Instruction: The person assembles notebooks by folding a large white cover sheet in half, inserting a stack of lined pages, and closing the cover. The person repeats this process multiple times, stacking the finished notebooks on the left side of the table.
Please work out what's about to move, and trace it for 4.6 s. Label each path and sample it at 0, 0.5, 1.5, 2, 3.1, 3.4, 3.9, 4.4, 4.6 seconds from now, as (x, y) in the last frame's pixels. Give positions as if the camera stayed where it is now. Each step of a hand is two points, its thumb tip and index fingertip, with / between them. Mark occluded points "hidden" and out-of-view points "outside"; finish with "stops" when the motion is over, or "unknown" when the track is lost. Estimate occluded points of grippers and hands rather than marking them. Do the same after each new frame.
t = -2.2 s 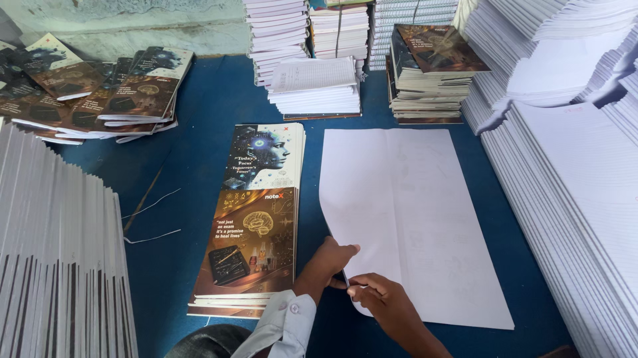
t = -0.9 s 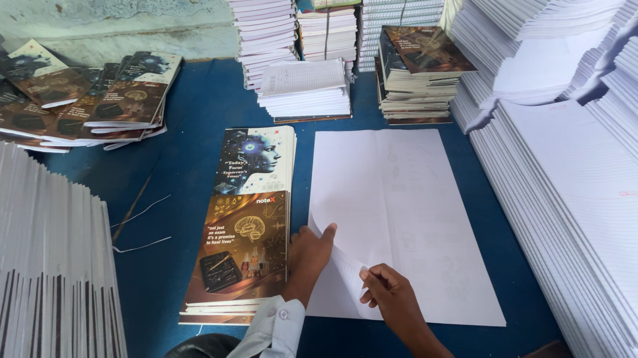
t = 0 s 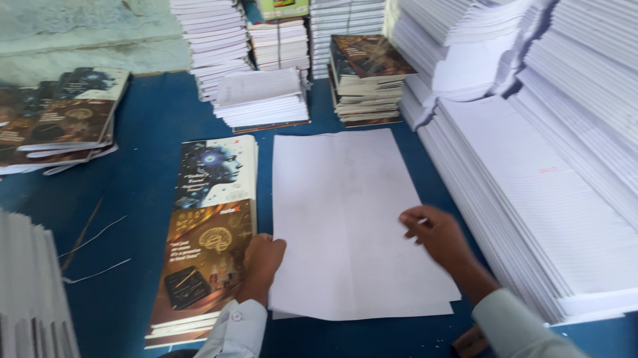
large white index sheet: (344, 221) (349, 221) (342, 222) (338, 226) (341, 222) (348, 219) (336, 221) (328, 198) (339, 188)
folded bundle of lined pages: (523, 179) (523, 179) (523, 179) (526, 186) (520, 189) (521, 181) (429, 170) (375, 194) (386, 197)
left hand: (281, 243)/(276, 242) (285, 236)/(273, 236) (276, 226)/(268, 233) (269, 225)/(258, 231) (276, 217)/(271, 220) (291, 210)/(286, 212) (307, 209)/(303, 215) (333, 202)/(328, 208) (355, 214)/(355, 220)
right hand: (403, 219)/(404, 221) (491, 194)/(502, 187) (520, 205)/(542, 206) (538, 207)/(586, 204) (535, 193)/(550, 202) (535, 172)/(547, 174) (449, 165)/(450, 165) (396, 200)/(399, 199) (389, 206)/(393, 207)

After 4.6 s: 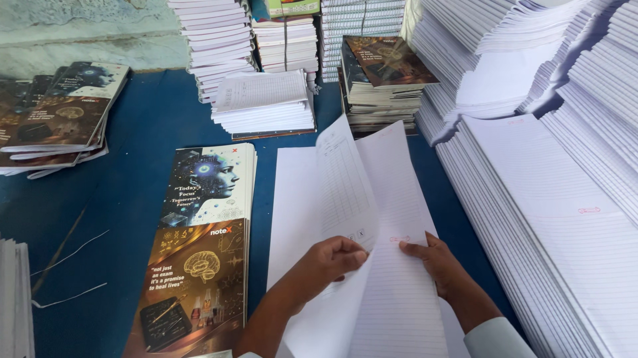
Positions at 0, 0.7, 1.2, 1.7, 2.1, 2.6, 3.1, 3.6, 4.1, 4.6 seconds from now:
large white index sheet: (344, 224) (373, 243) (374, 222) (376, 221) (375, 221) stops
folded bundle of lined pages: (401, 249) (378, 243) hidden hidden hidden hidden hidden hidden hidden hidden
left hand: (361, 257)/(361, 261) (317, 246)/(321, 251) (321, 221)/(330, 217) (318, 217)/(326, 209) (313, 211)/(326, 202) (310, 208)/(320, 199) (309, 206)/(320, 198) (311, 206)/(323, 198) (323, 211)/(329, 203) (320, 211)/(327, 201)
right hand: (401, 243)/(404, 241) (402, 245)/(394, 238) (411, 232)/(397, 224) (403, 236)/(400, 223) (408, 239)/(404, 228) (410, 239)/(402, 228) (412, 239)/(402, 231) (413, 238)/(404, 230) (410, 239)/(402, 233) (453, 207)/(410, 223)

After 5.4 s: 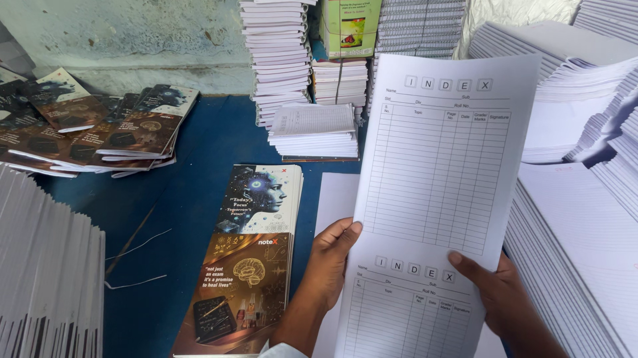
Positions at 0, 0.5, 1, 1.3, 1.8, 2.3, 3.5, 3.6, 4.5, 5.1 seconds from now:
large white index sheet: (429, 244) (417, 252) (419, 256) (419, 257) (422, 258) (444, 255) (447, 273) (450, 273) (479, 217) hidden
printed noteX notebook cover: (250, 249) (250, 249) (248, 251) (253, 249) (269, 253) (308, 252) (402, 253) (407, 257) (404, 265) (420, 258)
left hand: (359, 224)/(369, 224) (349, 230)/(348, 232) (295, 287)/(253, 261) (303, 288)/(272, 266) (297, 273)/(293, 272) (339, 272)/(328, 276) (405, 288)/(396, 296) (415, 296)/(404, 303) (348, 246)/(359, 252) (357, 237)/(371, 242)
right hand: (451, 256)/(453, 251) (443, 259)/(446, 252) (442, 261)/(446, 255) (442, 260)/(446, 254) (444, 260)/(447, 253) (469, 259)/(470, 253) (464, 271)/(471, 267) (462, 272)/(466, 268) (454, 270)/(443, 262) (453, 280)/(445, 264)

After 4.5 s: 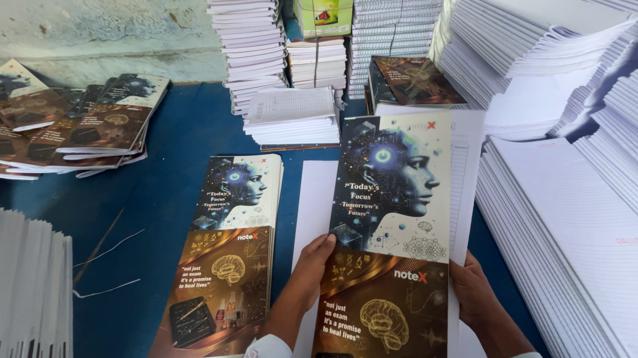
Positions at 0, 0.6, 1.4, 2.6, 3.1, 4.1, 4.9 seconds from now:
printed noteX notebook cover: (389, 254) (405, 246) (407, 244) (408, 246) (408, 242) (403, 254) (428, 245)
left hand: (333, 236)/(345, 241) (340, 226)/(356, 230) (336, 223)/(354, 230) (336, 223)/(353, 230) (349, 227)/(361, 225) (364, 242)/(367, 236) (360, 279)/(359, 252)
right hand: (441, 254)/(431, 247) (440, 265)/(433, 248) (442, 265)/(432, 252) (444, 267)/(433, 256) (442, 263)/(433, 251) (452, 236)/(448, 226) (475, 210)/(472, 183)

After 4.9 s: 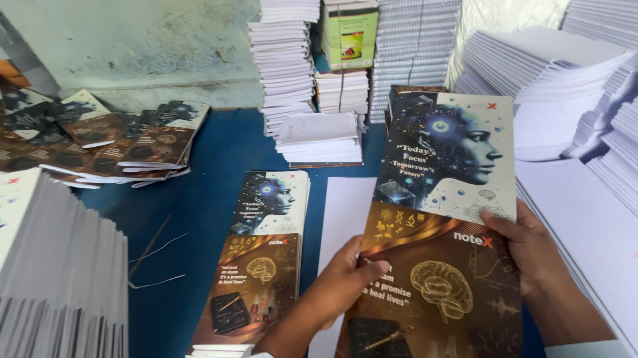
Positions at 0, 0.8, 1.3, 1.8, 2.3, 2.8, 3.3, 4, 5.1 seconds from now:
printed noteX notebook cover: (442, 229) (80, 264) outside outside outside outside outside outside outside
left hand: (385, 266)/(383, 247) outside/(12, 255) outside outside outside outside outside outside (331, 286)/(324, 255)
right hand: (484, 214)/(482, 193) (202, 184)/(200, 165) outside outside outside outside outside outside/(42, 240) (378, 311)/(395, 292)

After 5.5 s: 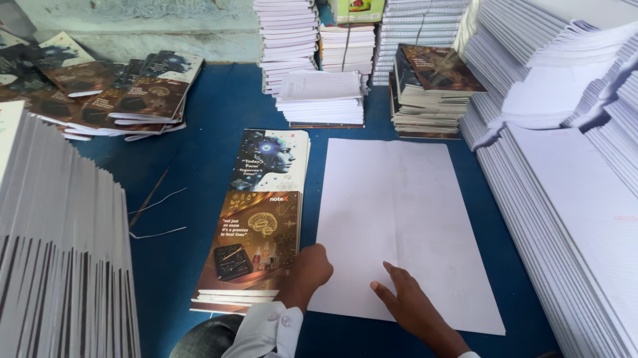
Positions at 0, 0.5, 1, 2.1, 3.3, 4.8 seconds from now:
left hand: (321, 264)/(322, 261) (322, 268)/(315, 263) (326, 265)/(315, 259) (366, 240)/(360, 259) (348, 245)/(335, 227) (332, 235)/(322, 222)
right hand: (372, 282)/(389, 269) (373, 299)/(389, 281) (367, 306)/(385, 284) (383, 287)/(385, 288) (454, 239)/(466, 232) (564, 253)/(585, 253)

